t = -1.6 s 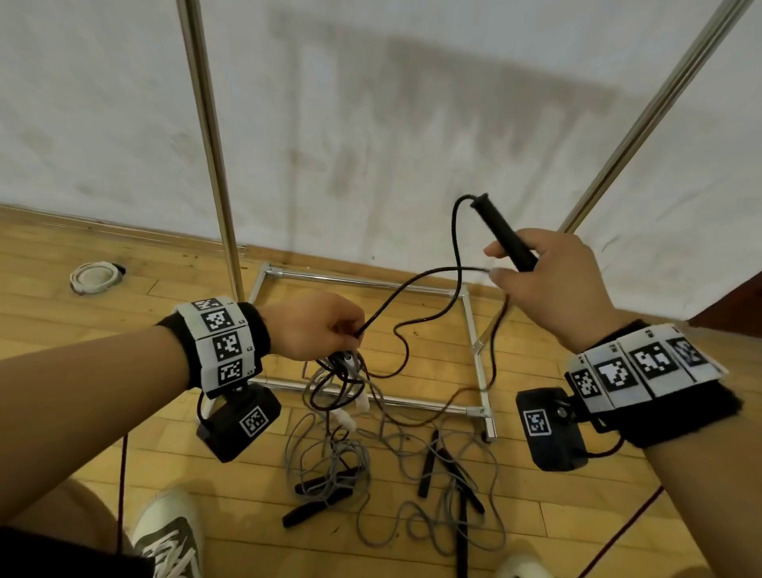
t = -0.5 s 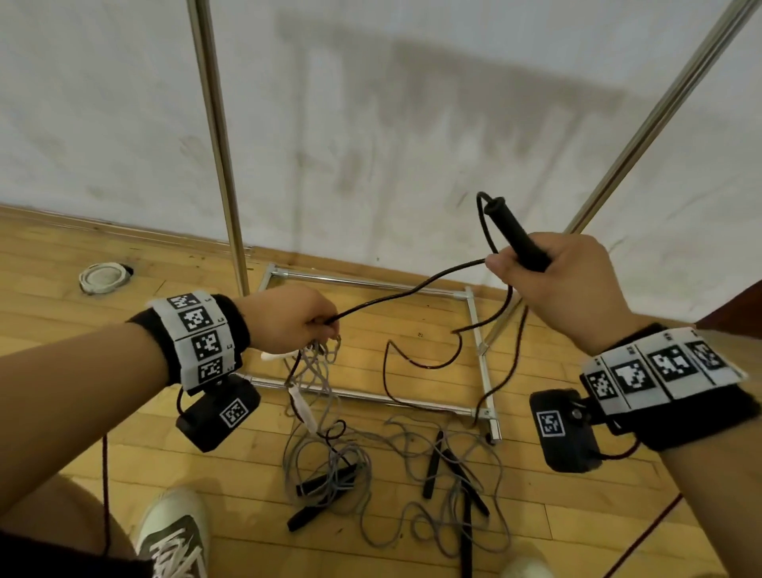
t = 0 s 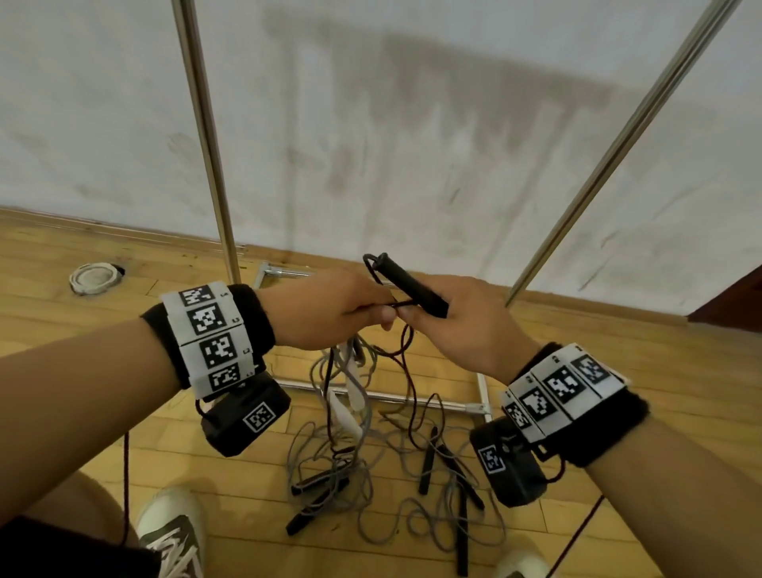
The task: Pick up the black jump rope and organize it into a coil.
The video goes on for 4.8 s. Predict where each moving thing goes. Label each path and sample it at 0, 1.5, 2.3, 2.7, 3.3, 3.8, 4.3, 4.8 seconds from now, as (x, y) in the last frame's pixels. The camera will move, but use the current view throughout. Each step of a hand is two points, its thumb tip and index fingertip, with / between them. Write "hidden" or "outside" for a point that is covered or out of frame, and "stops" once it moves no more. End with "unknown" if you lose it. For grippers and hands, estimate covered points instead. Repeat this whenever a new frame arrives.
black jump rope: (405, 305) (459, 261) (396, 300) (430, 250) (405, 291) (436, 280) (390, 304) (430, 271)
gray jump rope with white handles: (339, 415) (323, 427) (307, 424) (304, 452) stops
left hand: (392, 309)/(385, 327) (379, 330)/(370, 350) (390, 299)/(388, 321) (348, 336)/(337, 358) (400, 286)/(381, 313) (355, 335)/(349, 359) (382, 299)/(377, 321) (359, 343)/(353, 363)
right hand: (398, 305)/(399, 307) (497, 226)/(506, 246) (404, 296)/(409, 303) (470, 210)/(471, 225) (405, 294)/(401, 280) (468, 208)/(457, 221) (426, 286)/(421, 266) (446, 219)/(452, 238)

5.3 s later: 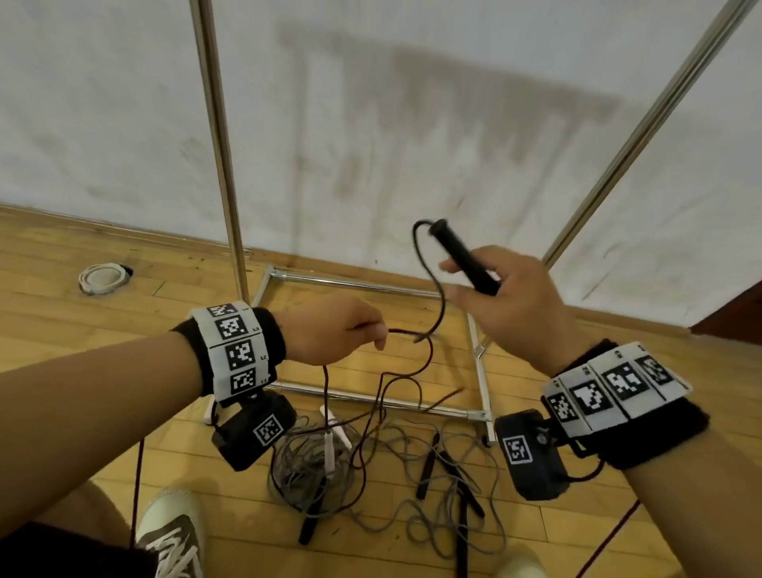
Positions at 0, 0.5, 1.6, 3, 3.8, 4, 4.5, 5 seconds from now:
black jump rope: (426, 334) (426, 296) (412, 281) (395, 336) (435, 241) (434, 242) (430, 228) (380, 197)
left hand: (384, 325)/(379, 347) (379, 329)/(376, 344) (372, 323)/(362, 338) (409, 279)/(404, 274) (421, 271)/(418, 280) (416, 269)/(416, 273) (407, 253)/(414, 255) (360, 221)/(364, 229)
right hand: (448, 284)/(444, 265) (433, 254)/(437, 275) (432, 252)/(435, 268) (393, 322)/(396, 299) (437, 228)/(436, 221) (427, 231)/(428, 225) (451, 248)/(441, 253) (473, 245)/(456, 250)

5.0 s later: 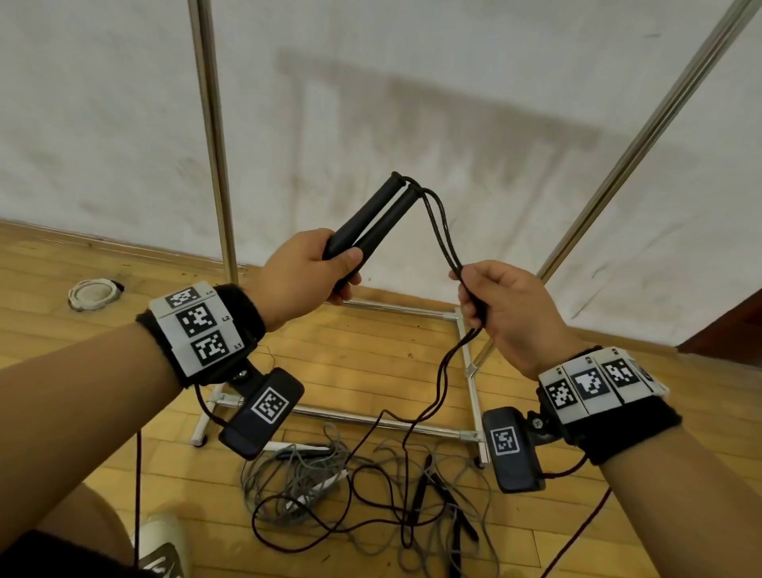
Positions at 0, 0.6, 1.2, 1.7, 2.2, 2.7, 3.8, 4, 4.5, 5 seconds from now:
black jump rope: (375, 226) (413, 258) (409, 262) (400, 254) (421, 366) (402, 389) (397, 291) (401, 293) (427, 312) (430, 378)
left hand: (355, 250)/(359, 256) (398, 286)/(405, 287) (402, 289)/(394, 300) (388, 284)/(380, 293) (395, 382)/(389, 383) (378, 397)/(360, 400) (383, 309)/(362, 314) (390, 312)/(379, 319) (405, 331)/(405, 335) (399, 392)/(398, 395)
right hand: (464, 274)/(448, 278) (404, 304)/(404, 302) (385, 318)/(389, 325) (413, 340)/(396, 348) (426, 382)/(430, 379) (390, 330)/(397, 371) (395, 313)/(389, 344) (401, 329)/(388, 359) (415, 360)/(402, 356) (436, 395)/(428, 376)

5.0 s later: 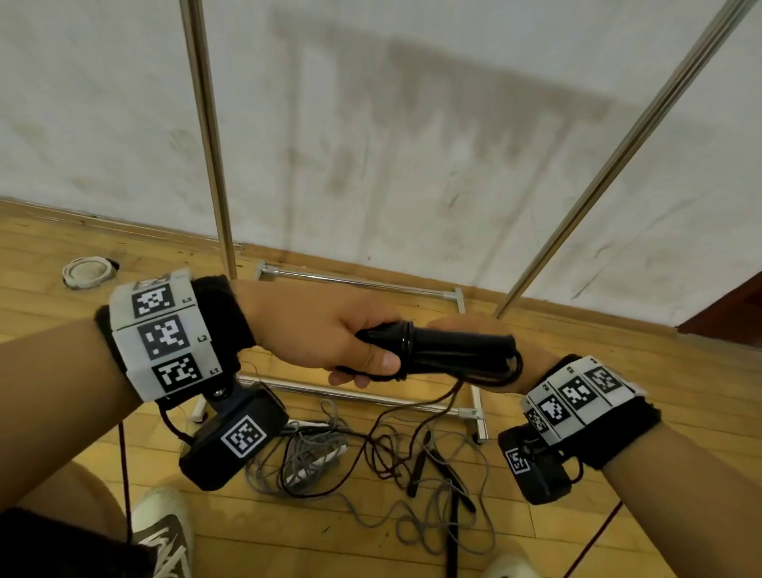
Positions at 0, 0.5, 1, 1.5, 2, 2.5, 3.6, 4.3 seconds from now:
black jump rope: (431, 353) (410, 366) (396, 281) (407, 247) (419, 189) (386, 175) (425, 367) (410, 264)
left hand: (400, 365)/(399, 368) (388, 375)/(367, 371) (386, 298)/(365, 301) (388, 263)/(367, 265) (404, 213)/(392, 225) (373, 197)/(372, 210) (402, 375)/(390, 380) (395, 281)/(380, 290)
right hand: (437, 371)/(428, 352) (403, 303)/(417, 333) (396, 295)/(407, 299) (415, 278)/(403, 287) (439, 255)/(416, 277) (443, 267)/(441, 280) (424, 316)/(440, 330) (429, 298)/(426, 288)

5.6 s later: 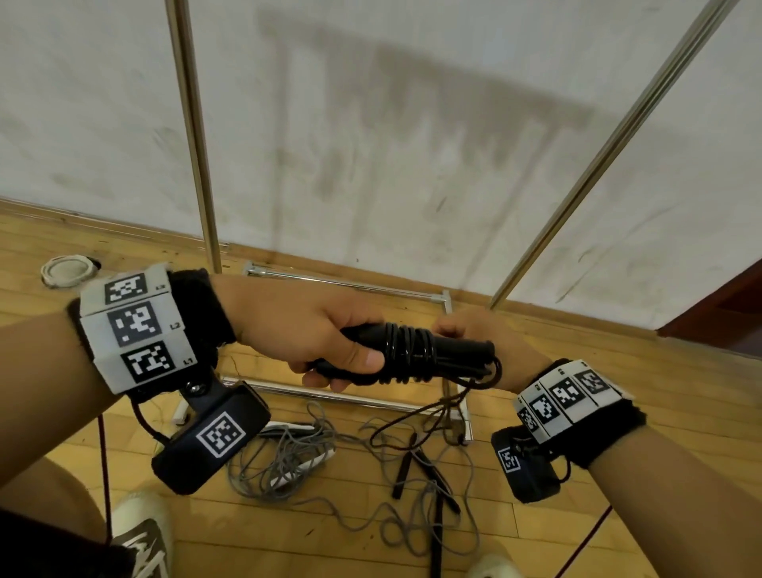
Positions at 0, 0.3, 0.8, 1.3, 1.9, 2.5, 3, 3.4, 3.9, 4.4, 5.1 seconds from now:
black jump rope: (407, 354) (391, 369) (379, 270) (402, 316) (387, 362) (377, 277) (389, 283) (383, 348) (376, 343) (380, 285) (381, 288)
left hand: (382, 364)/(379, 371) (371, 377)/(360, 384) (357, 284)/(352, 294) (376, 326)/(382, 333) (366, 371)/(355, 376) (357, 288)/(350, 296) (367, 300)/(361, 308) (362, 359)/(355, 365) (355, 352)/(347, 355) (363, 300)/(353, 307) (365, 302)/(366, 312)
right hand: (419, 347)/(432, 359) (412, 323)/(441, 323) (428, 317)/(407, 297) (418, 333)/(408, 349) (419, 321)/(436, 331) (425, 307)/(407, 290) (429, 308)/(421, 326) (430, 360)/(425, 369) (416, 320)/(423, 333) (417, 286)/(429, 285) (425, 290)/(408, 277)

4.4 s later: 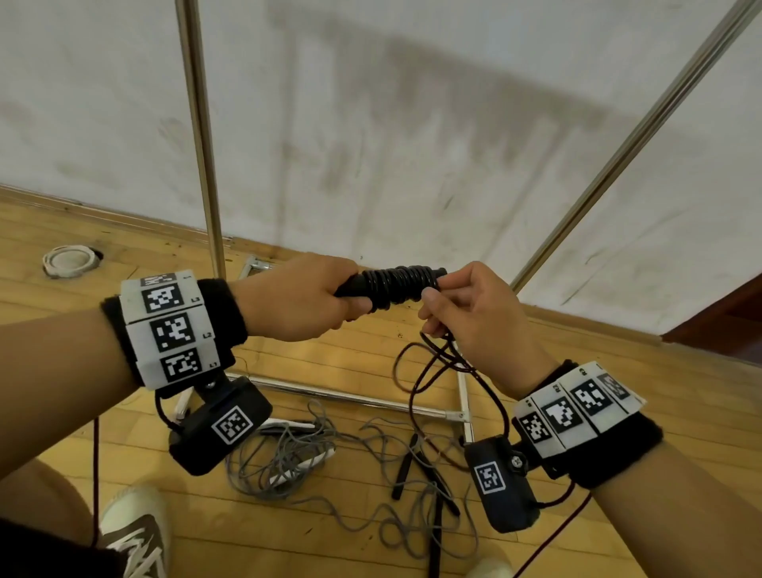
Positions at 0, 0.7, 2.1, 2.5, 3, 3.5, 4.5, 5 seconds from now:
black jump rope: (388, 286) (390, 289) (309, 265) (301, 266) (273, 252) (259, 249) (353, 293) (346, 303)
left hand: (370, 301)/(360, 308) (374, 304)/(373, 314) (344, 234)/(328, 259) (334, 234)/(314, 262) (303, 215)/(287, 248) (284, 216)/(260, 251) (392, 260)/(377, 276) (385, 267)/(373, 287)
right hand: (427, 289)/(439, 288) (435, 293)/(417, 279) (416, 345)/(422, 346) (433, 346)/(435, 351) (461, 367)/(453, 330) (479, 392)/(482, 361) (395, 324)/(373, 349) (389, 354)/(375, 356)

